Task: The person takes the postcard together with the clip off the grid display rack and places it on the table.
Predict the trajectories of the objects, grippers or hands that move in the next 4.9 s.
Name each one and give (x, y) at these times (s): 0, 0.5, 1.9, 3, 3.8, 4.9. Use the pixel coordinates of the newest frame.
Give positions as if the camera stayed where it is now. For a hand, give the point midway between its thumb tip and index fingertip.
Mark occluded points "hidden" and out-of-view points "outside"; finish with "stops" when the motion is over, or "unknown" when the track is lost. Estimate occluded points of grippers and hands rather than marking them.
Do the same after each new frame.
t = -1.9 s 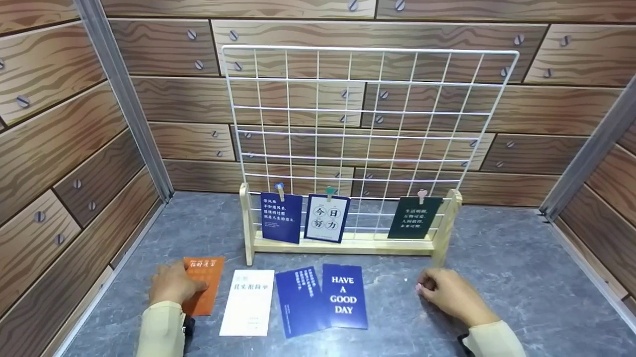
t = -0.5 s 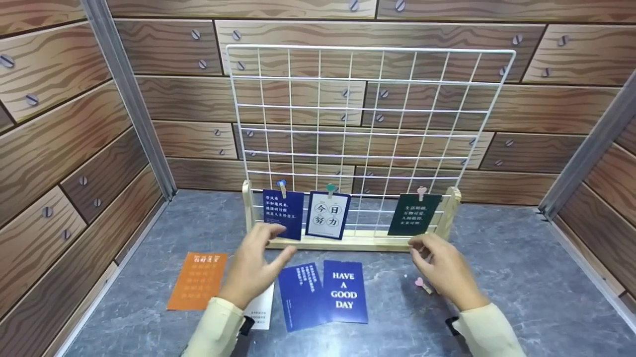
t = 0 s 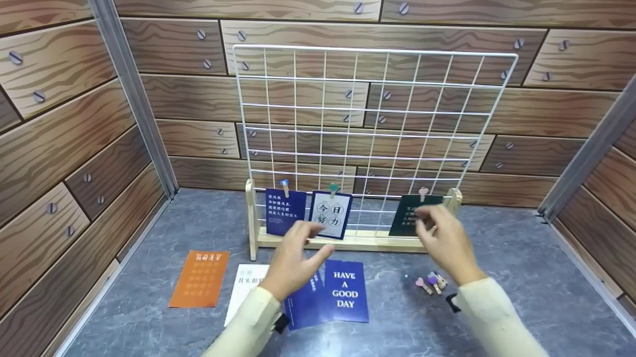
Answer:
dark green postcard: (410, 215) (410, 215) (415, 217) (408, 215) (364, 232) (314, 266)
pink wooden clip: (423, 193) (423, 194) (422, 198) (425, 191) (425, 215) (429, 239)
left hand: (341, 239) (393, 229) (410, 211) (402, 207) (354, 223) (304, 248)
right hand: (423, 221) (430, 194) (426, 199) (433, 194) (434, 218) (435, 239)

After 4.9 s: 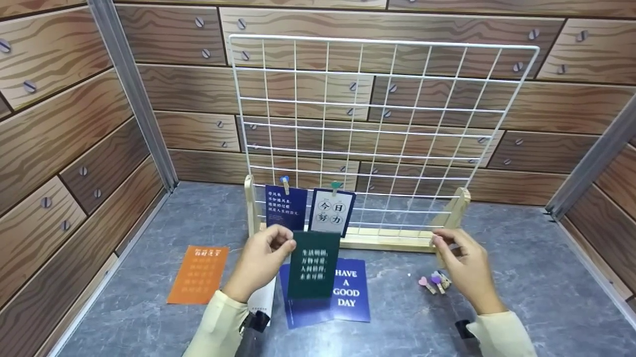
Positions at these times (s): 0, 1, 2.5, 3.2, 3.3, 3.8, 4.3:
dark green postcard: (314, 265) (307, 299) (302, 342) (300, 337) stops
pink wooden clip: (433, 238) (427, 245) (430, 261) (435, 272) stops
blue postcard with vertical Chinese text: (303, 308) (303, 258) (300, 271) stops
left hand: (304, 246) (301, 269) (311, 325) (309, 316) stops
right hand: (439, 239) (432, 245) (434, 258) (440, 269) stops

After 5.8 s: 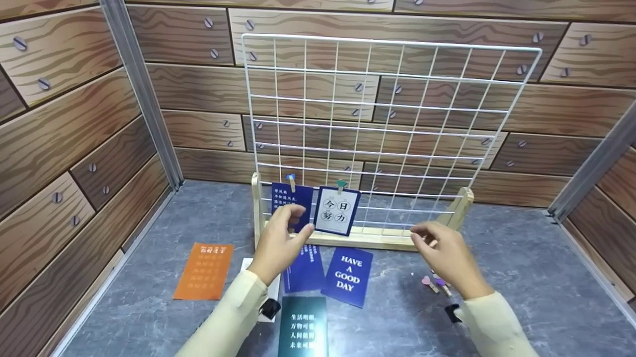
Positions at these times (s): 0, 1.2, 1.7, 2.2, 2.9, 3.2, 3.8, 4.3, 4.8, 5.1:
white postcard with blue border: (337, 211) (337, 211) (336, 210) (335, 211) (334, 214) (334, 216) (330, 224) (320, 231) (315, 234) (314, 238)
green wooden clip: (341, 185) (341, 184) (340, 186) (340, 187) (344, 186) (350, 191) (370, 203) (388, 217) (416, 230) (426, 233)
left hand: (318, 220) (330, 204) (330, 202) (331, 203) (329, 207) (328, 210) (321, 219) (310, 227) (303, 229) (304, 231)
right hand: (417, 237) (346, 187) (346, 187) (348, 190) (351, 190) (358, 194) (378, 208) (398, 219) (425, 231) (436, 237)

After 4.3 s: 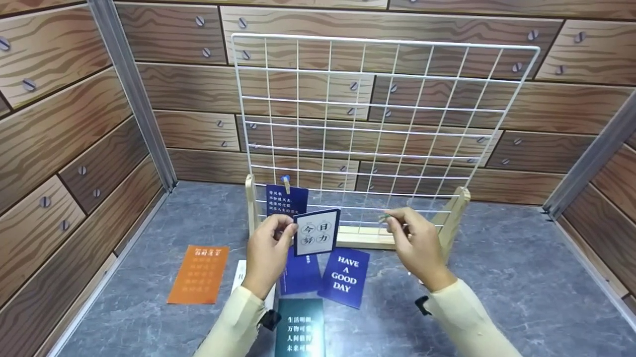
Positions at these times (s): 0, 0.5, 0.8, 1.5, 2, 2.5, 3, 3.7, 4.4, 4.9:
white postcard with blue border: (316, 233) (310, 237) (310, 240) (305, 244) (331, 282) (353, 336) stops
green wooden clip: (385, 218) (412, 231) (422, 234) (425, 236) (417, 246) (415, 259) stops
left hand: (305, 229) (299, 231) (299, 233) (295, 230) (321, 254) (343, 307) (346, 314) (326, 274) (287, 236) (282, 232)
right hand: (395, 221) (421, 233) (432, 238) (431, 237) (422, 246) (419, 257) (423, 261) (429, 256) (430, 248) (428, 248)

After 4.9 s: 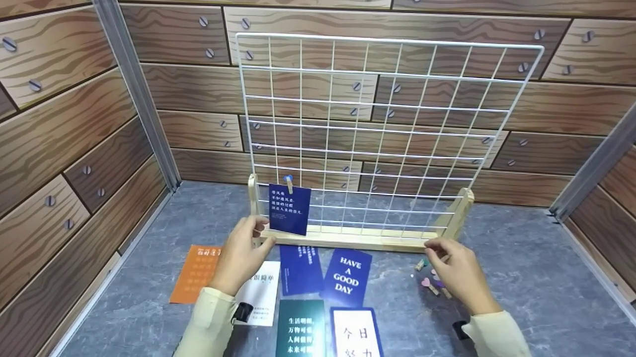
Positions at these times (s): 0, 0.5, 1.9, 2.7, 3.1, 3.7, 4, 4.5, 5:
left hand: (283, 232) (282, 232) (279, 229) (280, 230) (278, 227) (283, 207) (283, 204) stops
right hand: (431, 250) (430, 252) (430, 252) (423, 254) (393, 249) (328, 207) (304, 189) (293, 184) (297, 186)

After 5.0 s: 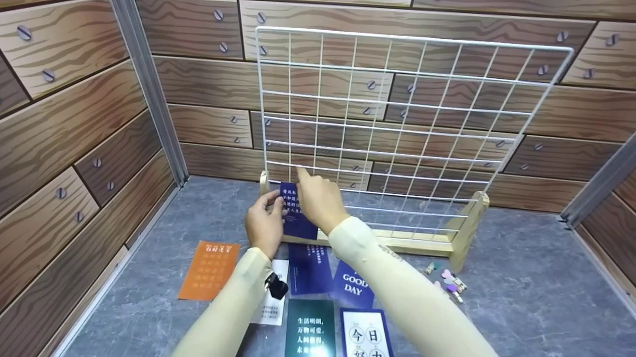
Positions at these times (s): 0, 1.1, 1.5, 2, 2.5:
blue wooden clip: hidden (299, 182) (300, 182) (306, 182) (346, 190)
right hand: (309, 184) (308, 185) (310, 184) (315, 184) (352, 192)

